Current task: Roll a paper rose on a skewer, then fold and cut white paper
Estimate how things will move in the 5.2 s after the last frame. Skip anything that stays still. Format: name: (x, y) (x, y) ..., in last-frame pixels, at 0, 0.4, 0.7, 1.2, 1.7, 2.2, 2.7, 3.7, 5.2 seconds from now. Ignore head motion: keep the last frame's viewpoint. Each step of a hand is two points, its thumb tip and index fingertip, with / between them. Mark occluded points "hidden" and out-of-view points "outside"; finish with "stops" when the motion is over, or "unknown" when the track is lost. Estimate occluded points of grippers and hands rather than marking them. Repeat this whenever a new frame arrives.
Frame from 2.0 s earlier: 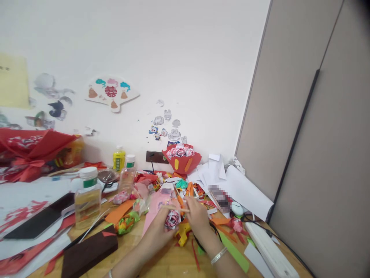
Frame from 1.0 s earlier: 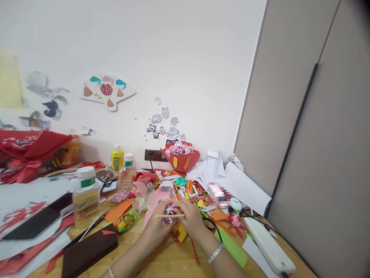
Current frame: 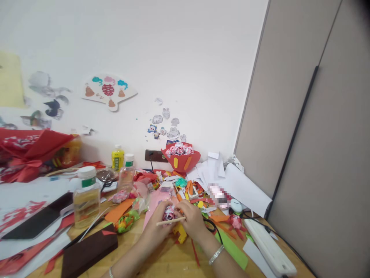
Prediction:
wooden skewer: (171, 221) (170, 225) (166, 227) (168, 222) (163, 228) (174, 213) (174, 213) (166, 199) (167, 200)
left hand: (176, 218)/(174, 206) (177, 219)/(176, 207) (176, 219)/(175, 205) (176, 218)/(175, 206) (176, 220)/(175, 204) (175, 218)/(175, 205) (175, 218)/(173, 205) (174, 219)/(174, 206) (175, 220)/(167, 195)

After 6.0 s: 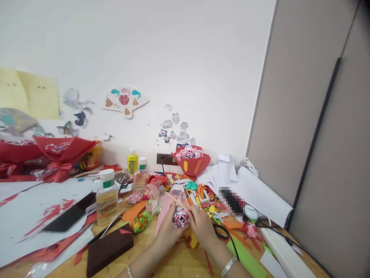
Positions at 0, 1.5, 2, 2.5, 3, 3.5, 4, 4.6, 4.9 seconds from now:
red and white paper rose: (181, 218) hidden (183, 224) (183, 226) (180, 229) (182, 225) stops
wooden skewer: (177, 202) hidden (181, 212) (180, 213) (176, 217) (179, 211) stops
left hand: (188, 223)/(184, 202) (86, 212)/(88, 210) unknown

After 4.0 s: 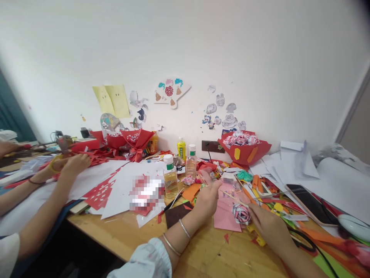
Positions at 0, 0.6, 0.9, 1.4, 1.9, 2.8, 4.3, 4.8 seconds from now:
red and white paper rose: (242, 214) (241, 214) (240, 213) (241, 211) (239, 213) (242, 208) (242, 206) (241, 205)
wooden skewer: (236, 199) (235, 198) (234, 199) (235, 196) (237, 196) (234, 191) stops
left hand: (215, 194)/(222, 183) (217, 195)/(223, 184) (217, 196)/(224, 187) (237, 214)/(234, 202) (247, 229)/(238, 203) (248, 219)/(248, 203) (246, 212)/(245, 199) (244, 212)/(243, 195)
right hand: (250, 210)/(247, 208) (250, 210)/(247, 208) (250, 209)/(246, 207) (251, 208)/(247, 202) (248, 209)/(244, 205) (251, 200)/(250, 205) (253, 202)/(247, 198) (253, 203)/(247, 196)

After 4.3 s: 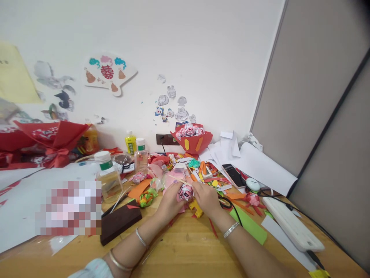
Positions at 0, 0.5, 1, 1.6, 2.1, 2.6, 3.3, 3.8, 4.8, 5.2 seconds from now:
left hand: (188, 197)/(189, 186) (187, 197)/(187, 183) (184, 196)/(186, 183) (189, 199)/(185, 181) (186, 197)/(187, 184) (183, 195)/(185, 182) stops

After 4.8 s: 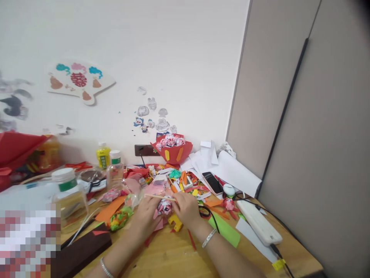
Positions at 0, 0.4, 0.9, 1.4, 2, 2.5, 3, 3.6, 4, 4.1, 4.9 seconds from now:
wooden skewer: (160, 197) (161, 195) (160, 198) (157, 200) (156, 203) (160, 201) (160, 201) (157, 205) (155, 211) (155, 211) (157, 216)
right hand: (172, 199)/(171, 196) (172, 197)/(173, 200) (172, 198)/(172, 200) (173, 198)/(172, 201) (172, 199)/(172, 204) (173, 199)/(172, 199) (172, 200)/(173, 201) (172, 200)/(172, 201) (172, 203)/(167, 193) (172, 205)/(167, 191) (175, 207)/(169, 190)

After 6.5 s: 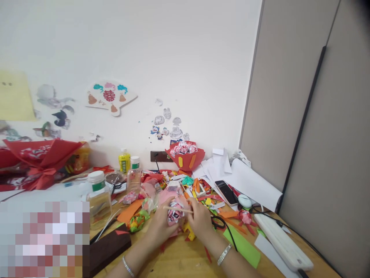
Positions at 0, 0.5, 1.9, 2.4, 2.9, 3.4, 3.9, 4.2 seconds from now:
wooden skewer: (178, 209) (174, 199) (176, 198) (179, 198) (177, 206) (177, 207) (182, 197) (178, 196)
right hand: (189, 207)/(186, 202) (188, 205)/(183, 201) (187, 206)/(185, 208) (188, 206)/(186, 207) (184, 211)/(181, 212) (182, 212)/(180, 213) (189, 204)/(184, 203) (187, 205)/(182, 200)

